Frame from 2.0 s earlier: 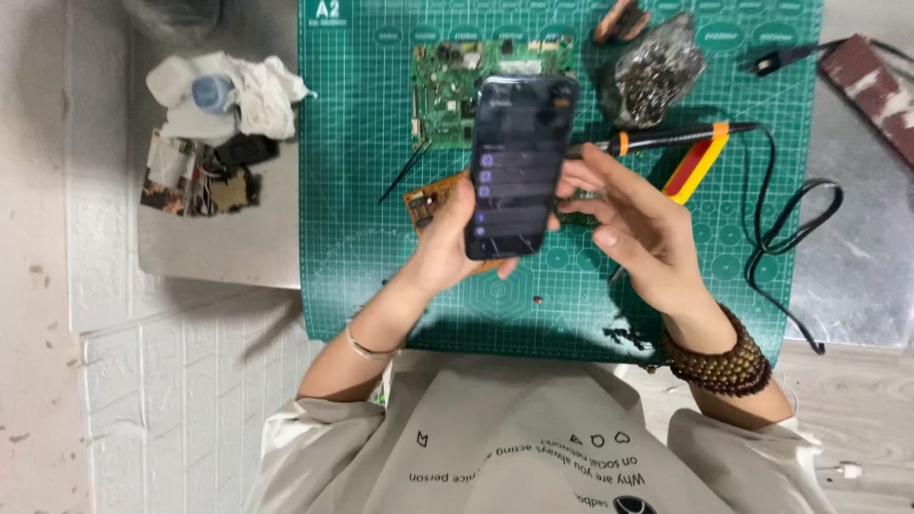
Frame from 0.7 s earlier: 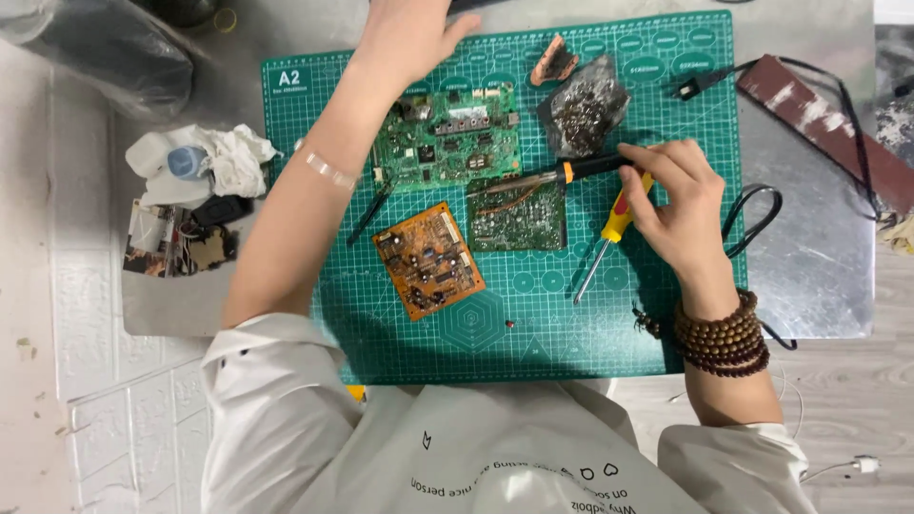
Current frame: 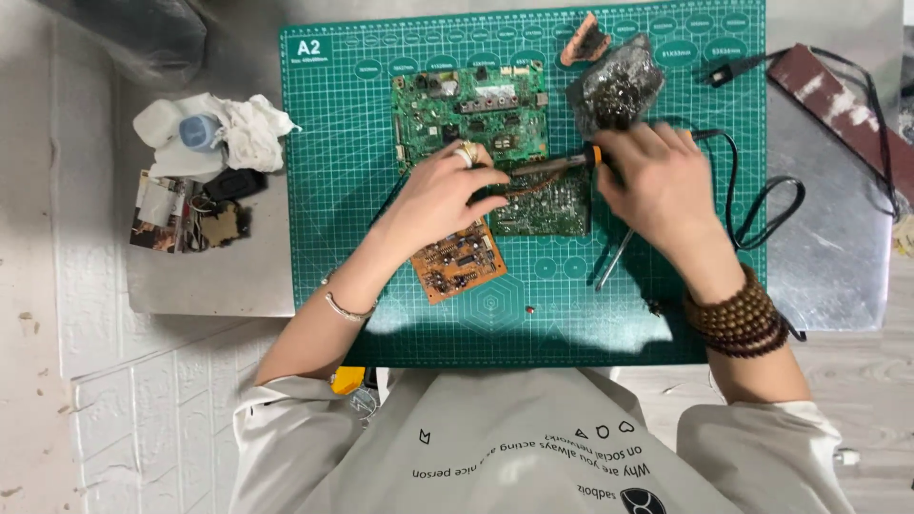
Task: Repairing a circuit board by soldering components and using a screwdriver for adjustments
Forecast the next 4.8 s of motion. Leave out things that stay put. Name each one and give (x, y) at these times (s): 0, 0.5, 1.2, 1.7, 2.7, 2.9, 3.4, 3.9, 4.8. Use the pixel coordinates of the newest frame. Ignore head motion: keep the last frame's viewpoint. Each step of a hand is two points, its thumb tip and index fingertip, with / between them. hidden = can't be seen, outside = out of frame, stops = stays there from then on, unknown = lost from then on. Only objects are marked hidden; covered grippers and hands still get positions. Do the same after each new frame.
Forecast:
black and orange soldering iron: (603, 153) (612, 152) (665, 159) (651, 207) (652, 204) (659, 204) (650, 218) stops
right hand: (601, 173)/(601, 143) (627, 149)/(643, 137) (696, 130)/(693, 144) (635, 190)/(628, 186) (644, 185)/(628, 187) (657, 182)/(634, 187) (641, 196)/(625, 201) (636, 198)/(623, 197) (635, 201)/(623, 198)

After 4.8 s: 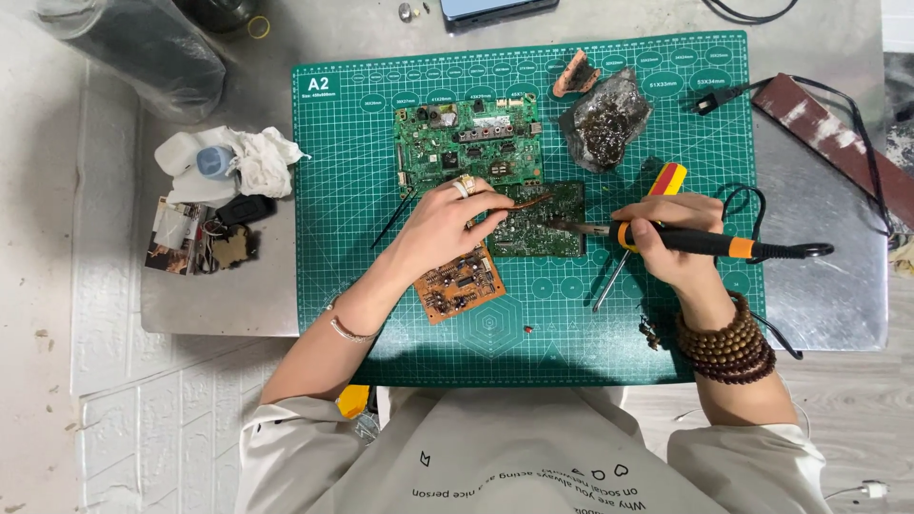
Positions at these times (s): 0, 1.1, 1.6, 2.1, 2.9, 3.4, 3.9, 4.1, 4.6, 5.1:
black and orange soldering iron: (640, 236) (644, 232) (641, 231) (642, 233) (642, 228) (644, 229) (643, 227) (643, 226) (645, 224) (676, 197)
right hand: (628, 221)/(617, 218) (630, 218)/(617, 219) (632, 215)/(617, 216) (634, 216)/(618, 218) (636, 208)/(619, 214) (636, 208)/(619, 214) (636, 206)/(620, 212) (637, 205)/(619, 210) (636, 203)/(619, 210) (675, 172)/(652, 187)

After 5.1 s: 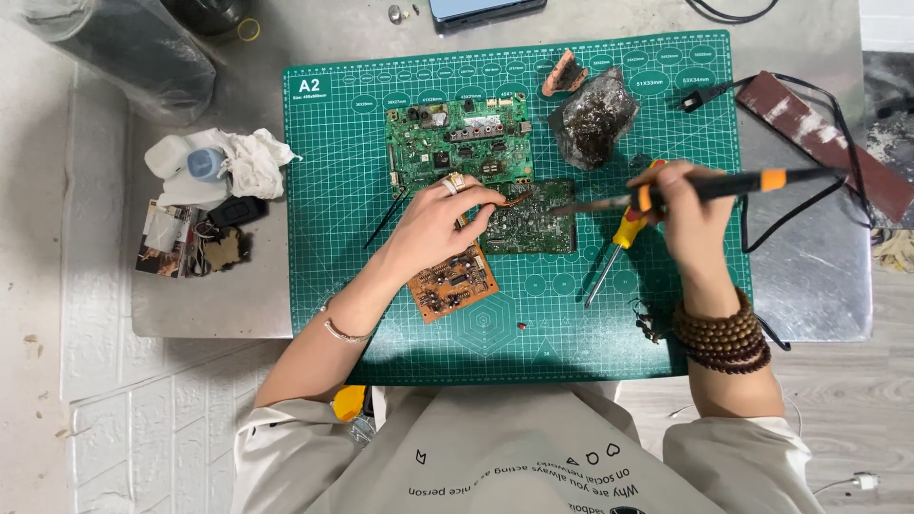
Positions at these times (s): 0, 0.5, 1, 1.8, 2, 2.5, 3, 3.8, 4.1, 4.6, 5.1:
black and orange soldering iron: (663, 194) (722, 109) (706, 113) stops
thin copper wire braid: (511, 201) (514, 206) (517, 209) (517, 212) (520, 210) (531, 209) (528, 217) (532, 231) stops
left hand: (490, 210)/(503, 205) (495, 220)/(508, 210) (498, 224)/(510, 215) (489, 208)/(507, 201) (491, 209)/(506, 199) (497, 219)/(506, 208) (502, 227)/(510, 218) (517, 236)/(523, 235) (518, 238)/(525, 236) (514, 233)/(522, 224) (524, 250)/(531, 234)
right hand: (661, 169)/(639, 185) (738, 96)/(706, 113) (712, 97)/(668, 125) (530, 227)/(524, 195) (538, 232)/(529, 210) (560, 214)/(556, 204) (549, 221)/(542, 209) (538, 237)/(536, 230) stops

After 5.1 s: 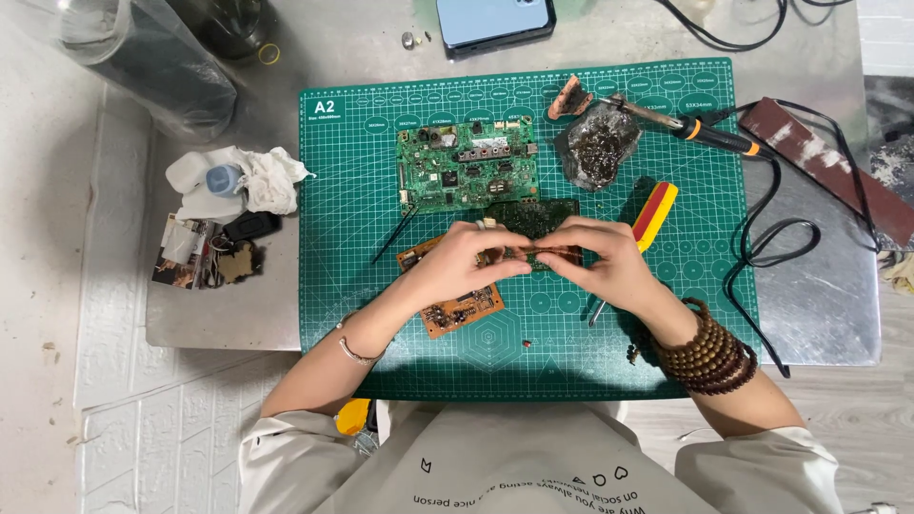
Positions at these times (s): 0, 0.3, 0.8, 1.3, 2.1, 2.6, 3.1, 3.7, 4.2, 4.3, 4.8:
left hand: (527, 268)/(534, 252) (524, 261)/(531, 267) (524, 261)/(532, 254) (524, 260)/(535, 254) (523, 259)/(531, 258) (521, 258)/(523, 268) (521, 254)/(532, 249) (524, 254)/(534, 246) (518, 249)/(521, 263) (519, 248)/(523, 260) (523, 256)/(530, 250)

